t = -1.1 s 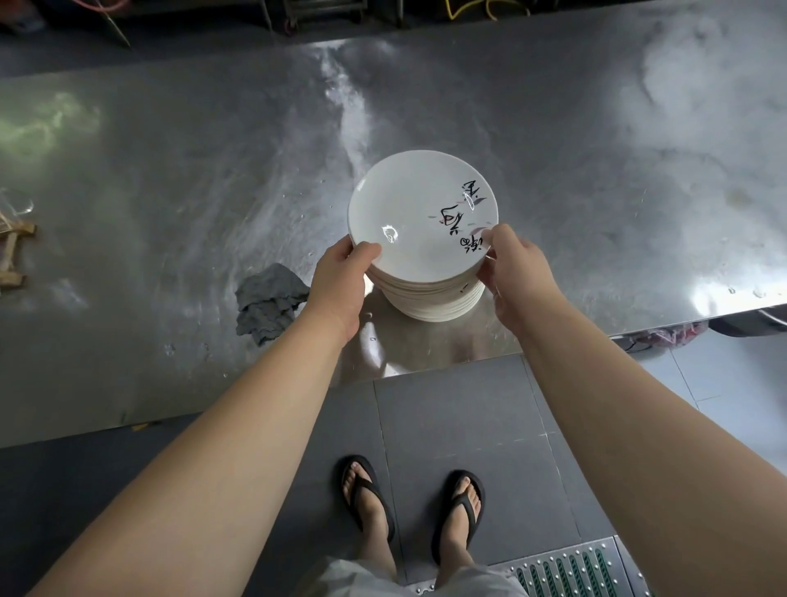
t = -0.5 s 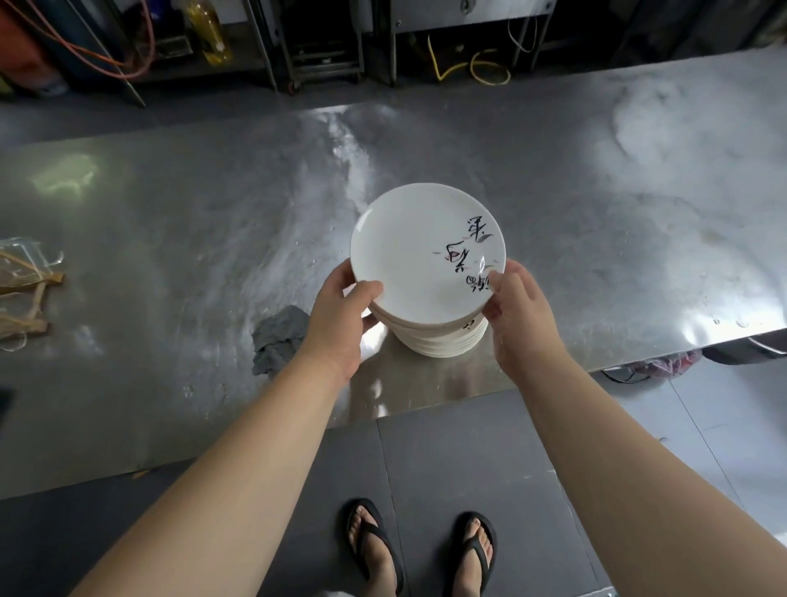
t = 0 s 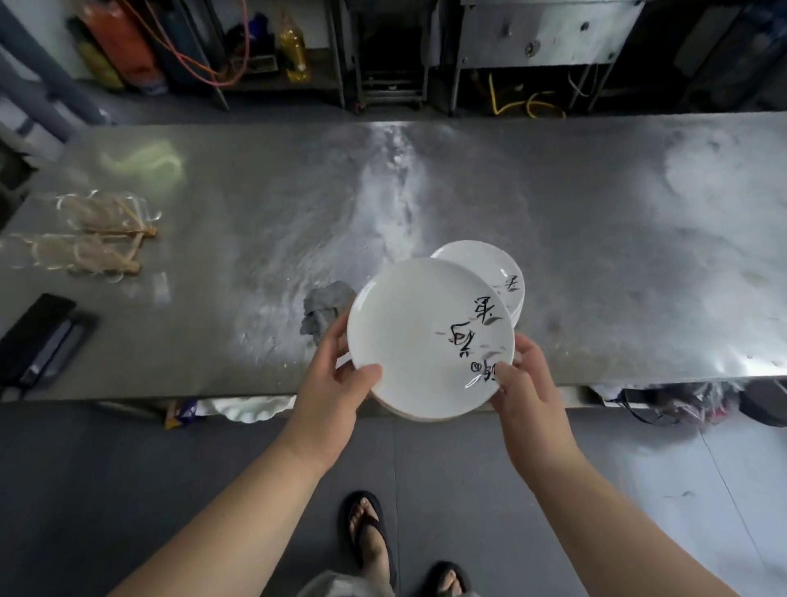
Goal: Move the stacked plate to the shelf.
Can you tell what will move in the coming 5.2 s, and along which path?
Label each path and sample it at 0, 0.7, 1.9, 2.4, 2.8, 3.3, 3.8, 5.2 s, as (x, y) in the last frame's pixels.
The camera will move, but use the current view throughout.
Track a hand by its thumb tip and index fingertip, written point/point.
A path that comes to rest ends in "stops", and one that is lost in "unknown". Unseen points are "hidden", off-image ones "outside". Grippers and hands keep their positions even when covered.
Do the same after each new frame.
stack of white plates with calligraphy: (430, 338) (360, 497) (392, 417) (398, 386) (398, 377) stops
left hand: (376, 372)/(363, 310) (318, 538)/(305, 466) (371, 425)/(370, 406) (381, 389)/(382, 375) (381, 377)/(382, 366) (381, 375)/(379, 363) (381, 404)/(375, 394) (402, 378)/(402, 343)
right hand: (490, 366)/(491, 333) (424, 518)/(424, 469) (415, 424)/(416, 415) (419, 389)/(418, 384) (419, 379)/(418, 375) (416, 376)/(417, 371) (407, 403)/(415, 395) (460, 381)/(480, 360)

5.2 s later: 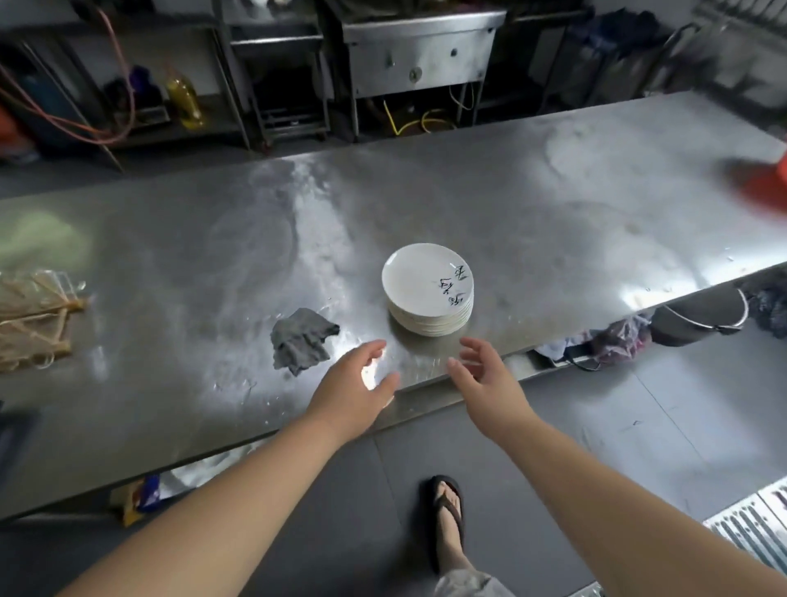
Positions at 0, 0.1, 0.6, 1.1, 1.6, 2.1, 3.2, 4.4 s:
stack of white plates with calligraphy: (428, 288) (428, 288) (430, 281) (434, 282) (427, 356) (374, 517) (383, 449) (366, 375)
left hand: (396, 374)/(385, 344) (401, 339)/(384, 318) (405, 289)/(384, 272) (411, 299)/(397, 272) (397, 382)/(380, 339) (338, 554)/(317, 482) (366, 466)/(360, 444) (353, 383)/(347, 374)
right hand: (449, 360)/(458, 340) (456, 336)/(465, 319) (463, 282)/(468, 273) (466, 290)/(462, 276) (473, 366)/(466, 340) (431, 532)/(430, 487) (408, 453)/(407, 436) (385, 372)/(387, 364)

